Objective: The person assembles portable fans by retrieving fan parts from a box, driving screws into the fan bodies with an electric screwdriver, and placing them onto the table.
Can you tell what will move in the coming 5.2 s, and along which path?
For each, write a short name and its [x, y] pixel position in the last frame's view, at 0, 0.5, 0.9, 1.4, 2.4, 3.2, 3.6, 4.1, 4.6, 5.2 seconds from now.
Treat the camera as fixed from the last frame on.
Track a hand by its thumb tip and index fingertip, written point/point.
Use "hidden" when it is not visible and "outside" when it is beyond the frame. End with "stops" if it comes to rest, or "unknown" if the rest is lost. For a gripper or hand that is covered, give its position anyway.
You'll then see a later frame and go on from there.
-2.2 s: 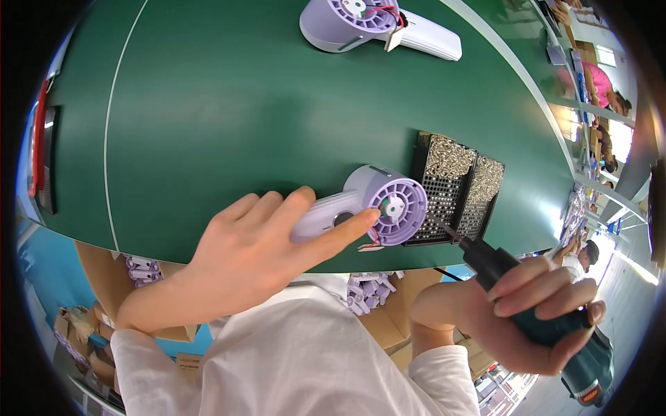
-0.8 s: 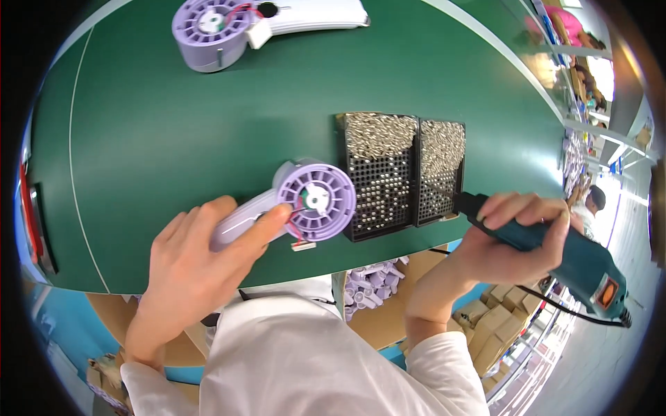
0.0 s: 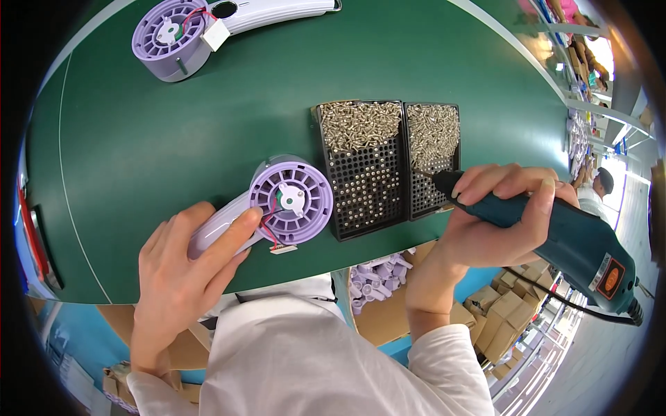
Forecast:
teal electric screwdriver: [546, 227] [566, 244] [583, 223] [574, 221] [573, 271] [471, 376] [524, 337] [542, 325] [568, 205] [560, 184]
lilac handheld fan: [262, 211] [266, 208] [259, 216] [250, 225] [250, 225] [277, 211] [272, 215] [190, 181] hidden hidden
left hand: [234, 253]/[254, 215] [233, 255]/[257, 213] [345, 201]/[373, 166] [443, 148]/[436, 136] [267, 240]/[271, 148] [230, 250]/[273, 215] [235, 255]/[276, 215] [184, 224]/[169, 174] unknown
right hand: [550, 190]/[555, 176] [590, 222]/[594, 204] [601, 194]/[584, 183] [599, 206]/[575, 194] [613, 286]/[595, 263] [509, 383]/[555, 300] [478, 271]/[491, 234] [595, 341]/[600, 306] [578, 161]/[577, 146] [559, 150]/[560, 145]

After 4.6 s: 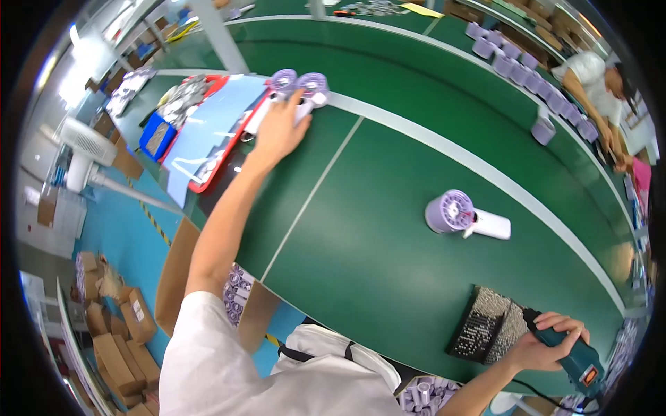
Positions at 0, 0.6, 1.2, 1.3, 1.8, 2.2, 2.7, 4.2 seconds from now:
teal electric screwdriver: [567, 350] [572, 351] [573, 352] [572, 355] [537, 359] [530, 347] [526, 341] [499, 342]
lilac handheld fan: [305, 99] [291, 132] stops
lilac handheld fan: [543, 127] [543, 127] [530, 117] [523, 132] [386, 311] [384, 313] stops
left hand: [303, 118]/[297, 90] [474, 126]/[471, 104] [531, 124]/[521, 102] [521, 134]/[514, 102] [335, 334]/[362, 287] [341, 331]/[367, 294] [342, 330]/[370, 294] [345, 331]/[377, 297]
right hand: [577, 328]/[579, 321] [578, 331]/[580, 329] [577, 332]/[581, 328] [582, 345]/[586, 334] [549, 354]/[556, 333] [540, 341]/[544, 320] [534, 331]/[534, 316] [516, 347]/[518, 316]

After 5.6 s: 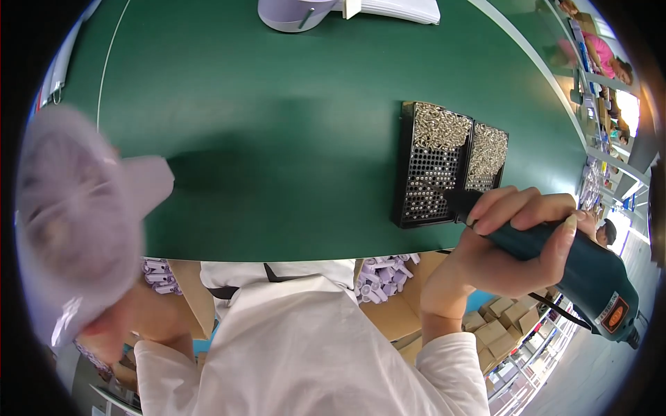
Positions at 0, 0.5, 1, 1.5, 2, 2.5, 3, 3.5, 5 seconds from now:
teal electric screwdriver: [557, 255] [552, 260] [553, 330] [501, 359] [433, 397] [565, 295] [554, 255] [549, 268] [527, 387]
lilac handheld fan: [99, 203] [284, 176] [310, 181] [317, 178] [315, 178] [319, 186] [322, 196] stops
left hand: [159, 289]/[102, 139] [294, 208]/[293, 104] [263, 215]/[271, 154] [272, 216]/[312, 168] [279, 210]/[317, 166] [269, 225]/[310, 181] [269, 224]/[325, 199] [272, 227]/[316, 198] [279, 242]/[336, 202]
right hand: [575, 234]/[586, 206] [567, 228]/[570, 208] [595, 366]/[613, 312] outside/[589, 345] [404, 393]/[472, 327] [593, 294]/[608, 259] [568, 238]/[574, 208] [568, 245]/[571, 223] [495, 362]/[549, 276]

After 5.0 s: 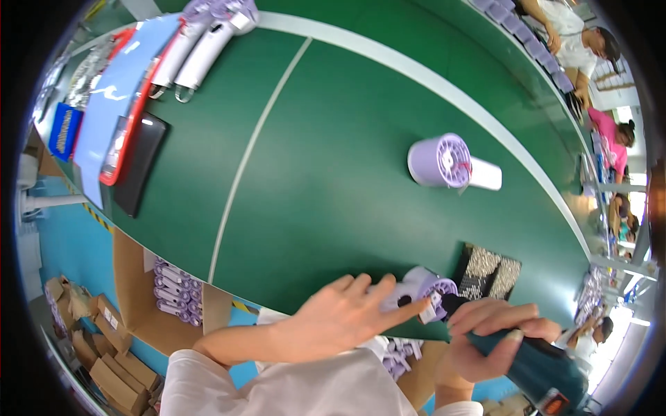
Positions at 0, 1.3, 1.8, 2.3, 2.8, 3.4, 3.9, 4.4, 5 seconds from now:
teal electric screwdriver: [526, 361] [554, 340] [550, 337] [542, 362] [531, 335] [543, 362] [544, 353] [544, 367] [536, 375]
lilac handheld fan: [414, 291] [379, 275] [374, 273] [404, 291] [423, 293] [429, 291] [284, 51] [278, 30] [273, 33]
left hand: [373, 316]/[424, 298] [388, 298]/[427, 282] [389, 296]/[427, 281] [379, 301]/[429, 292] [380, 307]/[429, 294] [388, 307]/[435, 290] [281, 85]/[282, 41] [406, 83]/[409, 44] [492, 280]/[529, 264]
right hand: [514, 347]/[529, 326] [562, 326]/[559, 319] [559, 321]/[553, 316] [564, 378]/[571, 346] [551, 340]/[554, 313] [540, 351]/[553, 330] [560, 349]/[562, 337] [556, 367]/[562, 355] [546, 379]/[557, 364]

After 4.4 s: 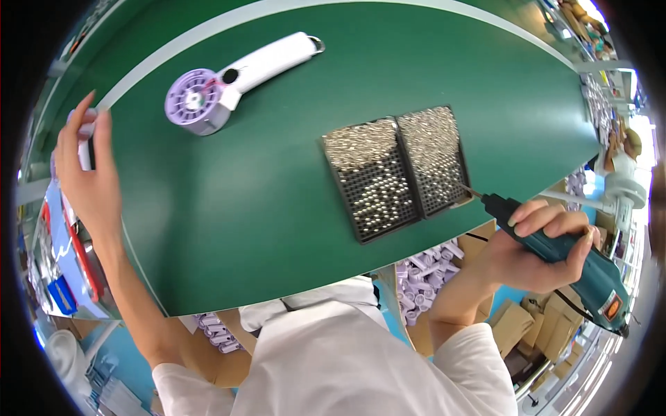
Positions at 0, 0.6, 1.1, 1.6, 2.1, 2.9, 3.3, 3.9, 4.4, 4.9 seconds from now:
teal electric screwdriver: [567, 255] [563, 266] [565, 266] [563, 276] [517, 258] [497, 255] [525, 286] [415, 354] [459, 347] [377, 337]
lilac handheld fan: [231, 83] [231, 83] [231, 83] [231, 83] [221, 124] [138, 218] [279, 100] [279, 167] [294, 132] [302, 133]
left hand: [114, 114]/[96, 96] [423, 157]/[459, 106] [434, 161]/[458, 114] [438, 134]/[447, 92] [216, 162]/[190, 111] [163, 232]/[130, 187] [301, 136]/[237, 124] [290, 216]/[257, 208] [302, 188]/[270, 181] [307, 185]/[284, 175]
right hand: [589, 250]/[590, 225] [584, 268]/[590, 240] [587, 267]/[590, 239] [591, 275]/[588, 246] [549, 242]/[547, 200] [496, 220]/[505, 202] [568, 291]/[563, 235] outside/[447, 383] [509, 404]/[504, 360] [419, 368]/[374, 306]

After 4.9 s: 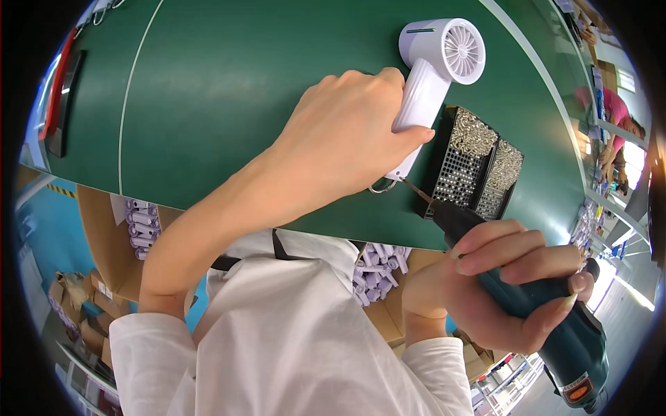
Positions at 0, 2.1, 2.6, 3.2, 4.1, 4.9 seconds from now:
teal electric screwdriver: [531, 302] [554, 266] [558, 264] [556, 309] [533, 303] [545, 264]
lilac handheld fan: [430, 85] [359, 139] [362, 139] [385, 161] [387, 159] [377, 151]
left hand: [415, 132]/[386, 106] [297, 159]/[341, 100] [306, 163]/[343, 104] [310, 183]/[375, 157] [310, 179]/[382, 156] [318, 177]/[375, 147]
right hand: [562, 325]/[581, 264] [576, 255]/[571, 237] [577, 245]/[568, 236] [603, 355]/[621, 289] [572, 363]/[608, 283] [563, 260]/[566, 230]

